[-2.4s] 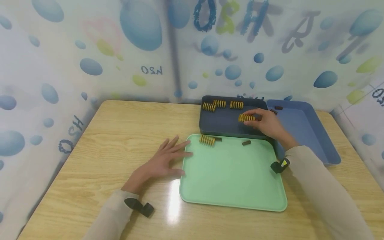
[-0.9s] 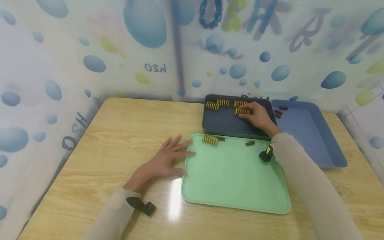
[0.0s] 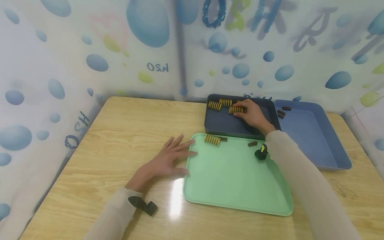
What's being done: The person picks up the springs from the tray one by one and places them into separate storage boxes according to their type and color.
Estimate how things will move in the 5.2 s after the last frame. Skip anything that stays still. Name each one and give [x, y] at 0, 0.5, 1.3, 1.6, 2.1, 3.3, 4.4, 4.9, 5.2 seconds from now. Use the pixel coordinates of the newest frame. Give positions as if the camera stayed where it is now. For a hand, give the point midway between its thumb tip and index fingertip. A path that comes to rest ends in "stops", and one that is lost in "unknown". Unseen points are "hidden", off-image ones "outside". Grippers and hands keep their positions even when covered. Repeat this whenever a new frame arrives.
small brown spring: [253, 144] [253, 144] [253, 144] [253, 144] [253, 144] [252, 146] [250, 150] [256, 146] [270, 140]
right hand: [231, 110] [231, 109] [238, 111] [239, 118] [246, 136] [250, 148] [247, 152] [253, 147] [264, 141]

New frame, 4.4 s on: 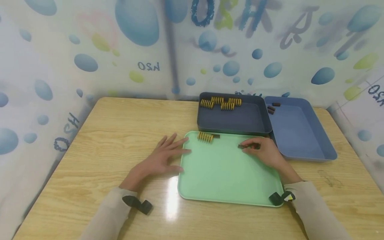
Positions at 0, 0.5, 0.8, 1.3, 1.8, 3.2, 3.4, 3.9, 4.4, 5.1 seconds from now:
small brown spring: [242, 146] [247, 142] [260, 135] [281, 120] [288, 108] [279, 112] stops
right hand: [239, 148] [244, 143] [255, 136] [279, 121] [287, 111] [277, 112] [277, 114] [276, 113] [278, 111] [283, 107]

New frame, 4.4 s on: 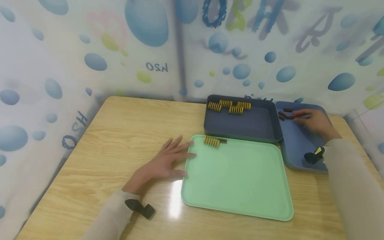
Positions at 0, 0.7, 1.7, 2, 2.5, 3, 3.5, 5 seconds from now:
right hand: [290, 117] [296, 113] [265, 131] [254, 132] [235, 134] [220, 141] [214, 146] [207, 148]

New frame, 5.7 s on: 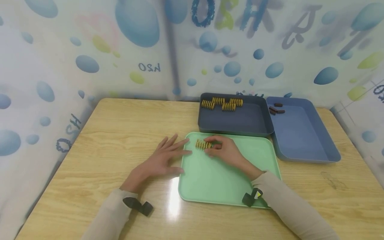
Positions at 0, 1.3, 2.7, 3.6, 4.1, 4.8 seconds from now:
yellow coil spring: [204, 145] [210, 129] [215, 115] [216, 113] stops
right hand: [201, 146] [208, 130] [213, 116] [214, 113] stops

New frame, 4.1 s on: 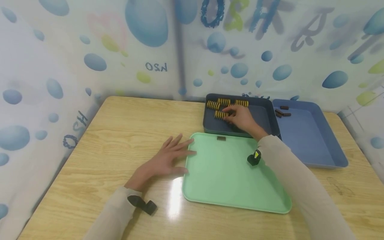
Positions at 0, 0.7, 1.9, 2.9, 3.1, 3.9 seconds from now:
small brown spring: [221, 138] [221, 138] [221, 138] [221, 142] [220, 144] [220, 147]
right hand: [220, 115] [219, 113] [225, 125] [218, 144] [217, 145] [216, 147]

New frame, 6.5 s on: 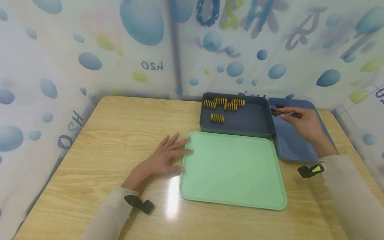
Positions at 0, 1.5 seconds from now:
small brown spring: [279, 112] [277, 120]
right hand: [277, 114] [274, 121]

